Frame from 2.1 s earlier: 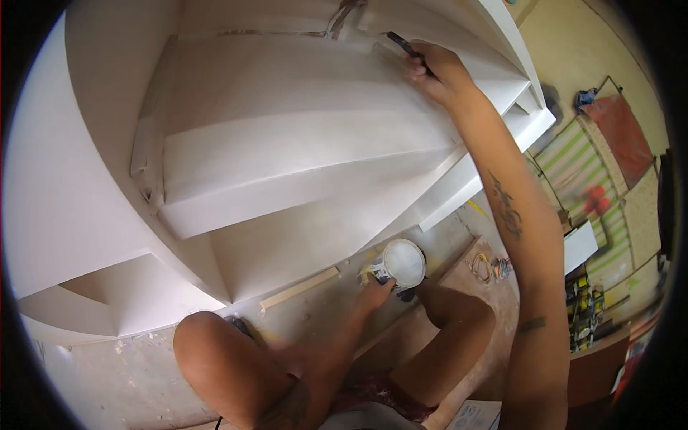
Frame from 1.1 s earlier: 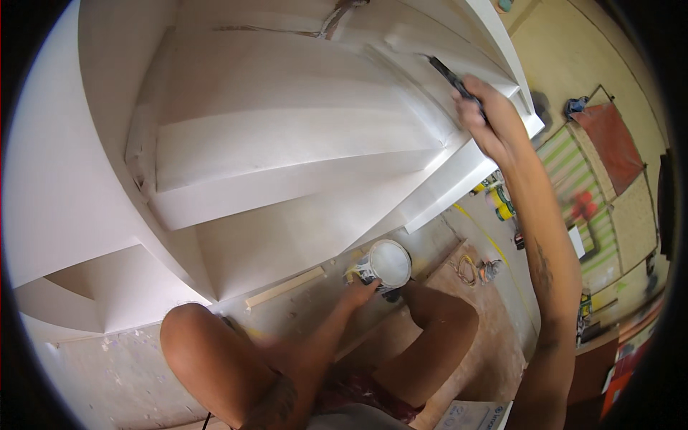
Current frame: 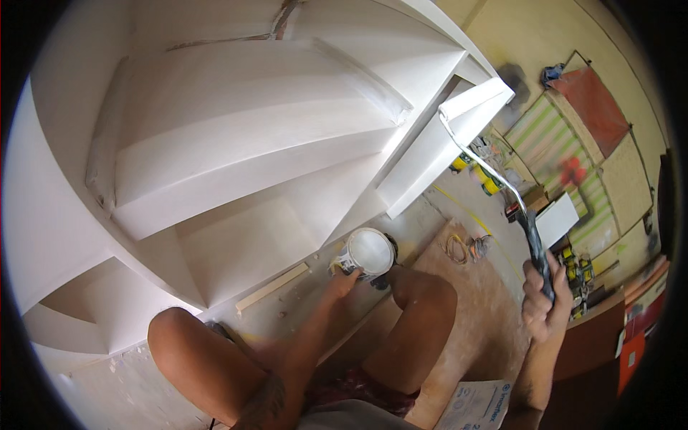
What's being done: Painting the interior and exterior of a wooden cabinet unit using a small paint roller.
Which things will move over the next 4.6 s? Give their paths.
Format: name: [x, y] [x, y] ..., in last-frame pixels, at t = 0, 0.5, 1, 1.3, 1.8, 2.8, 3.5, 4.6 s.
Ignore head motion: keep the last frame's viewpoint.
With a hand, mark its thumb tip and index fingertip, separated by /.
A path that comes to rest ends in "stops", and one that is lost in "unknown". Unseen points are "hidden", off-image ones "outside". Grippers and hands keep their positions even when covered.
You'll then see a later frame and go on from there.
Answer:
small paint roller with black handle: [505, 185] [454, 203] [485, 132] [459, 92] [425, 67] [490, 123] [485, 113] [330, 24]
right hand: [563, 264]/[535, 238] [515, 306]/[470, 301] [531, 188]/[506, 165] [503, 141]/[494, 119] [466, 100]/[461, 85] [529, 171]/[524, 149] [526, 161]/[522, 140] [353, 39]/[349, 27]

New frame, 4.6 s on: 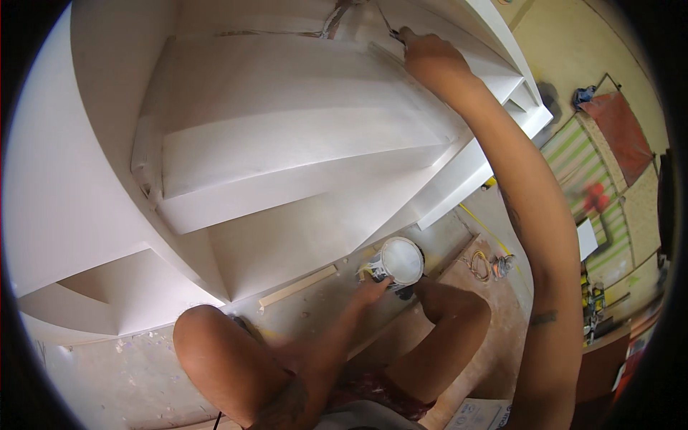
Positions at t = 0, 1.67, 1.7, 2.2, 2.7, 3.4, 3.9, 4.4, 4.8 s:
small paint roller with black handle: [391, 31] [356, 29] [357, 29] [371, 34] [370, 26] [367, 35] [362, 33] [365, 32] [359, 37]
right hand: [414, 50]/[409, 36] [366, 47]/[363, 40] [366, 48]/[363, 40] [386, 51]/[384, 43] [387, 38]/[385, 33] [384, 52]/[383, 45] [382, 50]/[379, 41] [384, 47]/[378, 38] [372, 53]/[368, 41]

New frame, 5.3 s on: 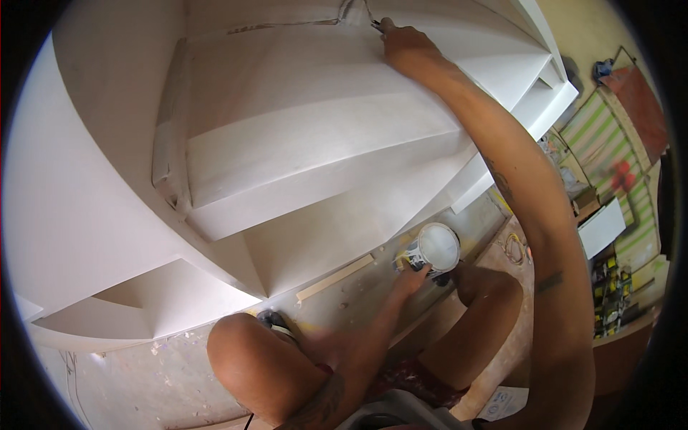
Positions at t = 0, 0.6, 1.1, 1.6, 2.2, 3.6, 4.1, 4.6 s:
small paint roller with black handle: [374, 24] [388, 18] [446, 35] [404, 5] [405, 26] [604, 193] [572, 168] [579, 168]
right hand: [395, 40]/[390, 31] [410, 34]/[401, 24] [472, 62]/[468, 46] [425, 26]/[423, 14] [433, 47]/[424, 32] [619, 254]/[624, 234] [604, 228]/[604, 192] [604, 228]/[602, 194]

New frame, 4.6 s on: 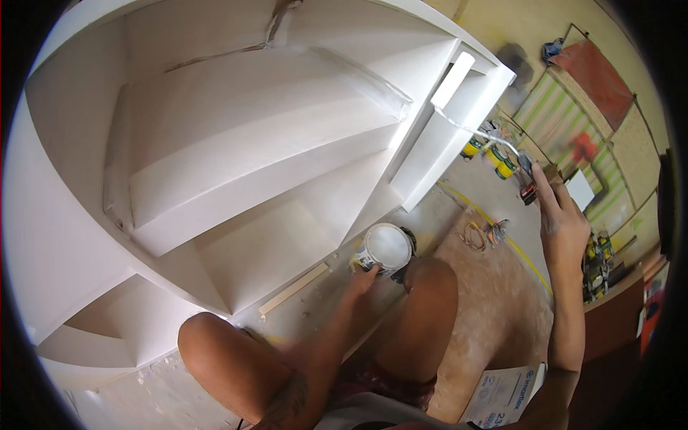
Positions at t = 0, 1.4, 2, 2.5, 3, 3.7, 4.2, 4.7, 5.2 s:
small paint roller with black handle: [507, 145] [391, 49] [283, 34] [261, 26] [251, 23] stops
left hand: [379, 264]/[356, 264] [385, 265]/[362, 266] [383, 264]/[363, 262] [385, 266]/[361, 264] [391, 271]/[369, 261] [387, 271]/[370, 266] [387, 267]/[365, 268] [387, 268]/[368, 267] [388, 268]/[371, 266]
right hand: [548, 199]/[537, 165] [447, 81]/[415, 50] [282, 47]/[286, 55] [231, 33]/[229, 42] [213, 45]/[228, 34] [209, 48]/[225, 32] [207, 51]/[223, 33] [219, 23]/[224, 28] [207, 39]/[221, 31]

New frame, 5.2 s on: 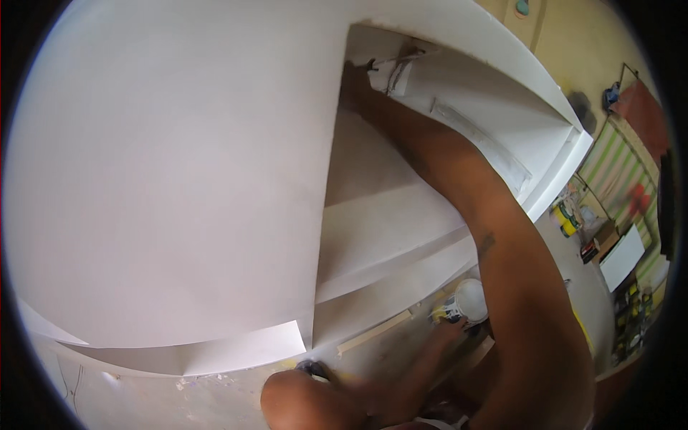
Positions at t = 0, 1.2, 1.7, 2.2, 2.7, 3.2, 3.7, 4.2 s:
small paint roller with black handle: [373, 64] [394, 66] [396, 78] [564, 178] [547, 147] [606, 224] [557, 298] [501, 302]
left hand: [465, 320]/[447, 317] [463, 320]/[451, 314] [460, 326]/[462, 316] [459, 322]/[457, 312] [463, 322]/[446, 318] [461, 322]/[448, 315] [453, 326]/[442, 323] [394, 366]/[397, 360]
right hand: [327, 72]/[340, 67] [345, 72]/[351, 76] [373, 74]/[372, 85] [573, 199]/[564, 211] [562, 165]/[555, 175] [617, 251]/[607, 254] [564, 318]/[556, 314] [514, 311]/[514, 312]

